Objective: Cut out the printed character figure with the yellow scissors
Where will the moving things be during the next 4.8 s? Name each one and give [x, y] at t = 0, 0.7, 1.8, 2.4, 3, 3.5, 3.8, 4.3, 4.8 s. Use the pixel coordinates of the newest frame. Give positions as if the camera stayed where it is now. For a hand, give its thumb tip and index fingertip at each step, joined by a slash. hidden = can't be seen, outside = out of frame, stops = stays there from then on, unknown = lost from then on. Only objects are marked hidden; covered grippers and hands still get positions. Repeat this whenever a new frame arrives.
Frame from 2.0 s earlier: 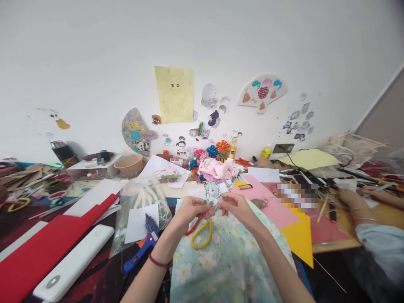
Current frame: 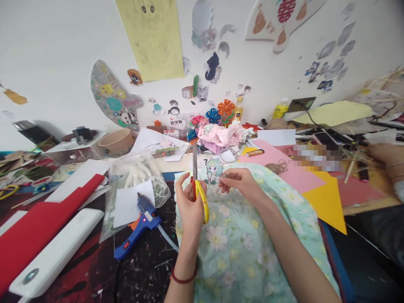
printed character cutout: [213, 174] [213, 175] [208, 181] [218, 190] [217, 190] stops
yellow and red handled scissors: [198, 181] [188, 185] [189, 194] stops
left hand: [207, 182]/[190, 176] [199, 183]/[185, 179] [203, 186]/[202, 187] [213, 193]/[213, 201] stops
right hand: [219, 178]/[220, 183] [220, 176]/[222, 180] [217, 186]/[218, 188] [215, 188]/[223, 192] [217, 187]/[218, 187] [216, 184]/[218, 189] [216, 183]/[215, 186] [218, 181]/[218, 185] [217, 185]/[217, 188]

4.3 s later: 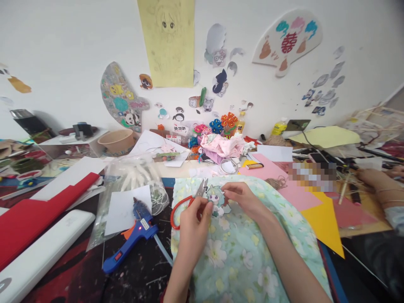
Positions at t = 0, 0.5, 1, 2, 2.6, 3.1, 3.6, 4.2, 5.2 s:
printed character cutout: [217, 200] [217, 200] [217, 204] [220, 207] [222, 210] [222, 211] [221, 209] [221, 209] [216, 203]
left hand: [211, 202]/[209, 213] [214, 204]/[212, 212] [217, 206]/[213, 217] [220, 208]/[216, 216] [222, 210]/[217, 219] [222, 211]/[217, 220] [222, 211]/[217, 220] [221, 207]/[216, 217] [215, 203]/[211, 214]
right hand: [221, 192]/[220, 196] [221, 196]/[219, 199] [219, 199]/[216, 203] [221, 201]/[219, 202] [222, 204]/[220, 206] [222, 207]/[221, 208] [222, 205]/[220, 206] [224, 203]/[223, 207] [219, 202]/[219, 202]

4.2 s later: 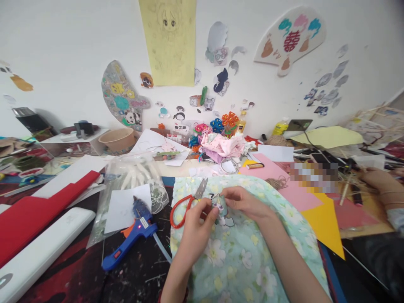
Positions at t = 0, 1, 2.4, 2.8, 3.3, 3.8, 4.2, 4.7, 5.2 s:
printed character cutout: [220, 208] [215, 201] [229, 179] [226, 181] [223, 186] [218, 215] [208, 220] stops
yellow and red handled scissors: [191, 201] [191, 201] [191, 206] [176, 167] [176, 167] [171, 170] stops
left hand: [220, 206]/[216, 216] [215, 201]/[211, 212] [185, 215]/[178, 184] [182, 170]/[177, 163] [190, 169]/[186, 163] [210, 207]/[208, 211] [201, 215]/[201, 221] stops
right hand: [224, 202]/[222, 206] [219, 201]/[219, 200] [236, 179]/[233, 181] [234, 181]/[231, 183] [232, 184]/[230, 189] [226, 184]/[223, 188] [233, 179]/[230, 180] [224, 186]/[227, 173] [224, 187]/[226, 172]

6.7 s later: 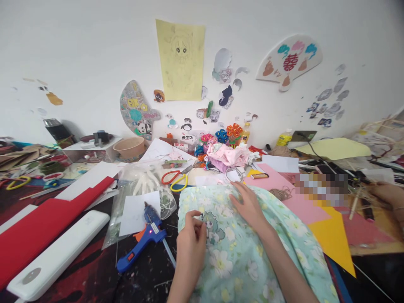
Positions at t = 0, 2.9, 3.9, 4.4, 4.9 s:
mint floral fabric: [243, 244] [250, 273] [252, 262] [256, 228] [260, 228]
left hand: [204, 223]/[201, 217] outside [203, 185]/[200, 183] [209, 274]/[210, 272] [218, 251]/[214, 252]
right hand: [232, 194]/[230, 183] outside outside [287, 213]/[285, 211] [290, 211]/[288, 210]

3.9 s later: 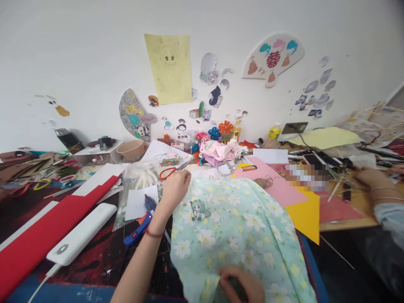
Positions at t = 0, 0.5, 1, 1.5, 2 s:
mint floral fabric: [232, 236] [233, 207] [236, 207] [229, 238] [230, 221]
left hand: [192, 177]/[190, 175] [195, 244]/[197, 243] [203, 228]/[201, 229] [171, 231]/[167, 229] [235, 229]/[244, 229]
right hand: [226, 268]/[224, 274] [250, 192]/[252, 192] [253, 191]/[255, 191] [225, 289]/[222, 291] [280, 218]/[284, 207]

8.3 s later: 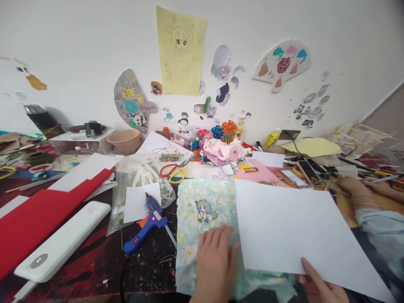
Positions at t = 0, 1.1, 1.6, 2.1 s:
left hand: [233, 244]/[236, 231] [199, 206]/[196, 209] [187, 173]/[183, 168] [193, 175]/[182, 180]

